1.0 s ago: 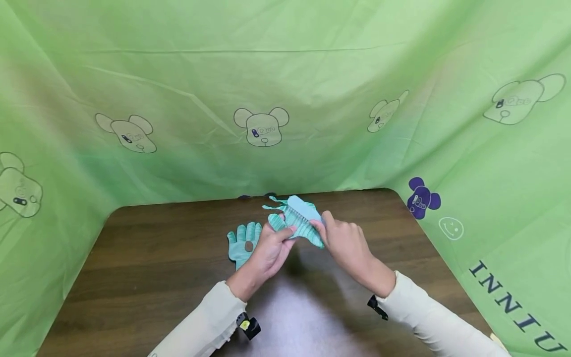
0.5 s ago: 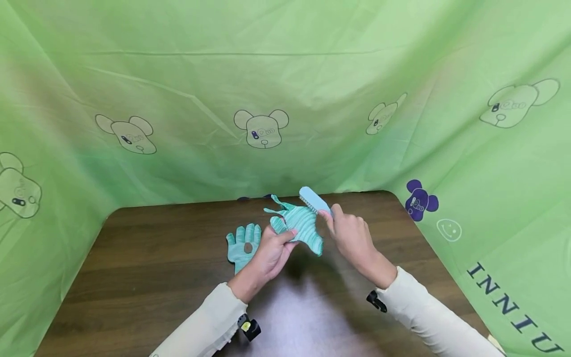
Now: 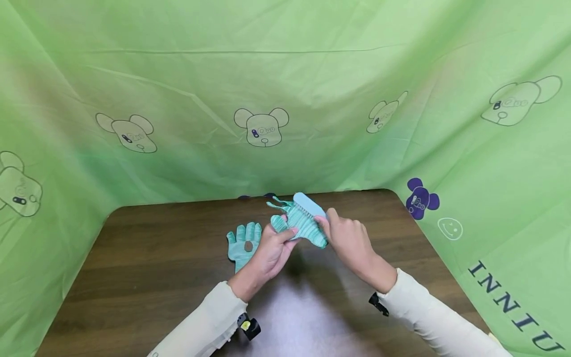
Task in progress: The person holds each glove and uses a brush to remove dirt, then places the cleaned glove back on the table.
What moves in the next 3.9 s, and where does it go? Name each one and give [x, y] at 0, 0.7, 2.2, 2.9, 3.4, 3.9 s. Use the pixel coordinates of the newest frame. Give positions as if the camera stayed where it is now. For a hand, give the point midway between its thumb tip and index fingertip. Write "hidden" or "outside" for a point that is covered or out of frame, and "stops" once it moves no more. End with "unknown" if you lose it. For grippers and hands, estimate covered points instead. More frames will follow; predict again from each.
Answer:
light blue brush: [312, 208] [304, 220] [317, 204] [309, 207] [318, 199] [307, 209]
right hand: [333, 225] [327, 236] [335, 219] [328, 222] [335, 217] [328, 226]

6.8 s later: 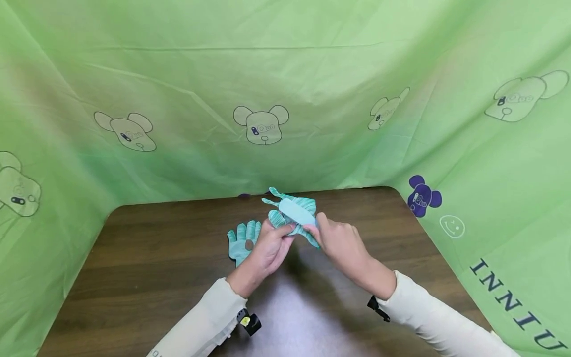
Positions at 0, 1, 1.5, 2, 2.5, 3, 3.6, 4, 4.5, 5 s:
striped teal knit glove: [296, 214] [293, 220] [297, 223] [301, 232] [298, 249] [289, 243] [293, 246] stops
light blue brush: [301, 214] [312, 203] [312, 206] [330, 200] [330, 207] [325, 213] [323, 217] [321, 222] stops
small brown dirt patch: [249, 244] [249, 244] [249, 244] [249, 244] [249, 244] [249, 244] [249, 244] [249, 243] [250, 243] [240, 230]
left hand: [300, 217] [300, 219] [302, 219] [301, 235] [296, 246] [285, 228] [241, 240] [246, 242] [246, 236] [246, 230]
right hand: [324, 229] [333, 222] [333, 224] [346, 215] [348, 224] [344, 230] [343, 233] [340, 238] [340, 237] [342, 233]

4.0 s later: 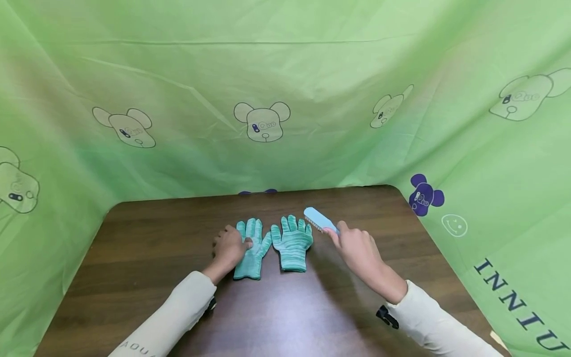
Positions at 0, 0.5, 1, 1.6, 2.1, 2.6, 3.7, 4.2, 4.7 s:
plain mint green glove: [252, 249] [254, 248] [240, 238] [274, 227] [310, 222] stops
light blue brush: [322, 221] [322, 221] [326, 220] [328, 210] [312, 215] [334, 210] [342, 205] [315, 219] [327, 205]
small brown dirt patch: [249, 242] [250, 242] [240, 228] [272, 213] [295, 213] [318, 213] hidden [356, 212] [356, 212]
left hand: [246, 240] [246, 234] [247, 229] [277, 210] [313, 216] [318, 217] [314, 218] [313, 214] [311, 213]
right hand: [341, 237] [341, 236] [343, 232] [347, 229] [331, 232] [351, 227] [359, 220] [336, 235] [345, 223]

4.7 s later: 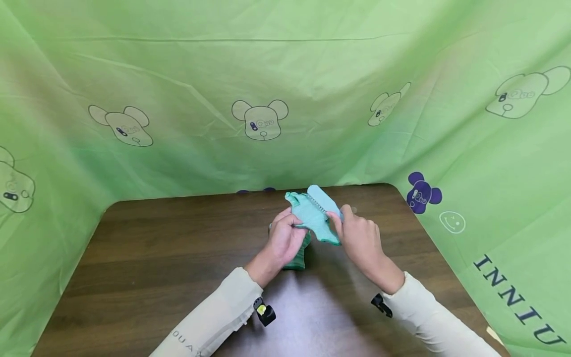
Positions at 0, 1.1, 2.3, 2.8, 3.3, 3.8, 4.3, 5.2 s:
plain mint green glove: [311, 215] [307, 215] [306, 214] [300, 216] [301, 212] [303, 216] [298, 211] [296, 211]
light blue brush: [326, 203] [317, 207] [318, 204] [324, 201] [311, 208] [328, 190] [305, 206] [301, 210]
left hand: [309, 211] [307, 212] [306, 211] [303, 214] [301, 209] [303, 211] [298, 207] [298, 208]
right hand: [344, 221] [338, 222] [337, 221] [342, 217] [334, 224] [341, 209] [328, 222] [322, 227]

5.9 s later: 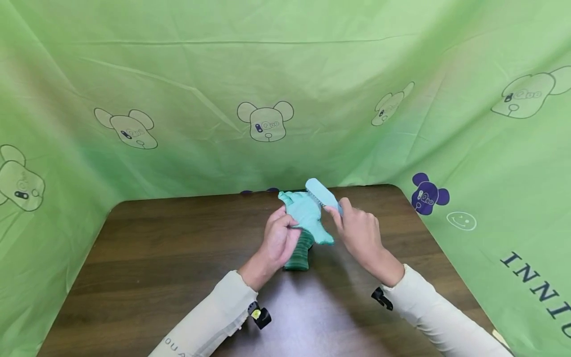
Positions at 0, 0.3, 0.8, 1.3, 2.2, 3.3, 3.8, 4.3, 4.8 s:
light blue brush: [324, 196] [306, 212] [319, 200] [306, 215] [319, 203] [303, 214] [316, 201] [303, 213] [319, 198]
right hand: [341, 213] [328, 228] [339, 218] [331, 230] [338, 221] [329, 228] [337, 217] [327, 229] [339, 214]

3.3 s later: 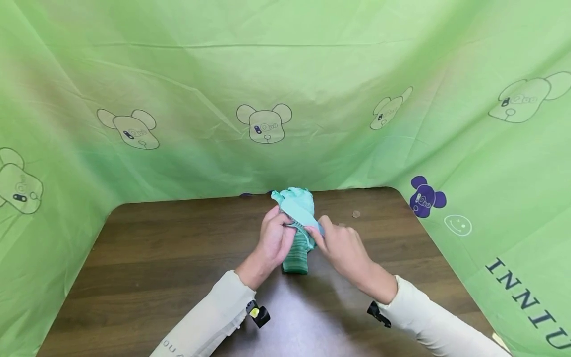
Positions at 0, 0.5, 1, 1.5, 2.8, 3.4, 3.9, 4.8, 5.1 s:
light blue brush: [301, 215] [313, 202] [301, 214] [316, 200] [312, 204] [317, 195] [307, 205] [304, 209] [312, 201]
right hand: [326, 229] [334, 218] [325, 230] [336, 215] [329, 225] [334, 212] [325, 221] [326, 226] [332, 218]

